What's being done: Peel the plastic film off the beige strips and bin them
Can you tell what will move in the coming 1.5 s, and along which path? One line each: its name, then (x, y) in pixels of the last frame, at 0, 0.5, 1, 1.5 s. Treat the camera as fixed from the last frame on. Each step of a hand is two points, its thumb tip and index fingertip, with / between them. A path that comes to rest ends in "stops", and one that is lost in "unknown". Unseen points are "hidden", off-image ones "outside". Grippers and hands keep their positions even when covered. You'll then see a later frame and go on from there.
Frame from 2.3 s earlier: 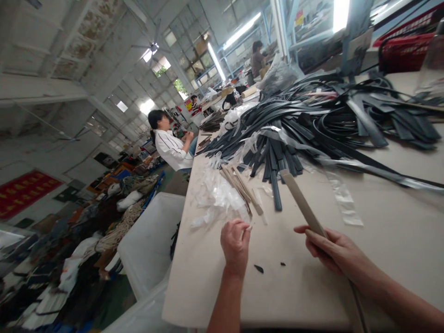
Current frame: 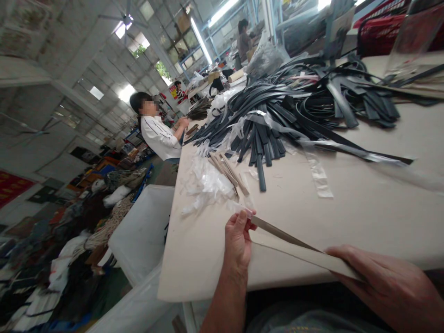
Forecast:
long beige strip: (312, 258) (303, 231) (283, 230) (271, 223)
short beige strip: (286, 237) (277, 231) (259, 226) (246, 218)
clear plastic sleeve: (246, 214) (248, 212) (239, 213) (265, 232)
left hand: (245, 211)/(247, 214) (257, 218)/(259, 221) (253, 221)/(255, 215) (252, 223)/(259, 226)
right hand: (341, 268)/(331, 254) (306, 255)/(308, 256) (291, 247)/(297, 262) (277, 244)/(282, 256)

